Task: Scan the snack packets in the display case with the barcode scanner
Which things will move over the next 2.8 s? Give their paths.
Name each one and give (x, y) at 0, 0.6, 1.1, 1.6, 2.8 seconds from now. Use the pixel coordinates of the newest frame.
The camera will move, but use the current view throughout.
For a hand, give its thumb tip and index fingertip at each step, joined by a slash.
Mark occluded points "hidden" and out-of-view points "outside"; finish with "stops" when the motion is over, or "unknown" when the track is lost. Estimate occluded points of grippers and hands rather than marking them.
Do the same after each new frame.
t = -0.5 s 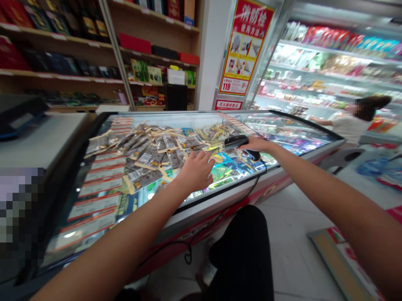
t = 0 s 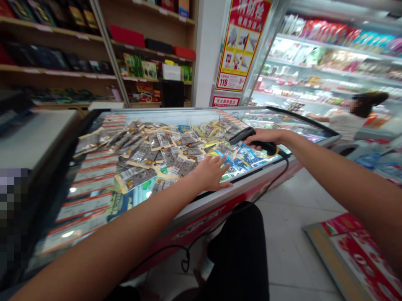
black handheld barcode scanner: (249, 135) (245, 130) (246, 127) (248, 121) (256, 124)
left hand: (230, 185)/(227, 167) (246, 182)/(236, 163) (247, 182)/(237, 165) (247, 183)/(236, 164) (227, 165)/(216, 157)
right hand: (242, 146)/(250, 145) (238, 141)/(247, 141) (238, 138)/(247, 137) (242, 131)/(248, 131) (247, 132)/(255, 132)

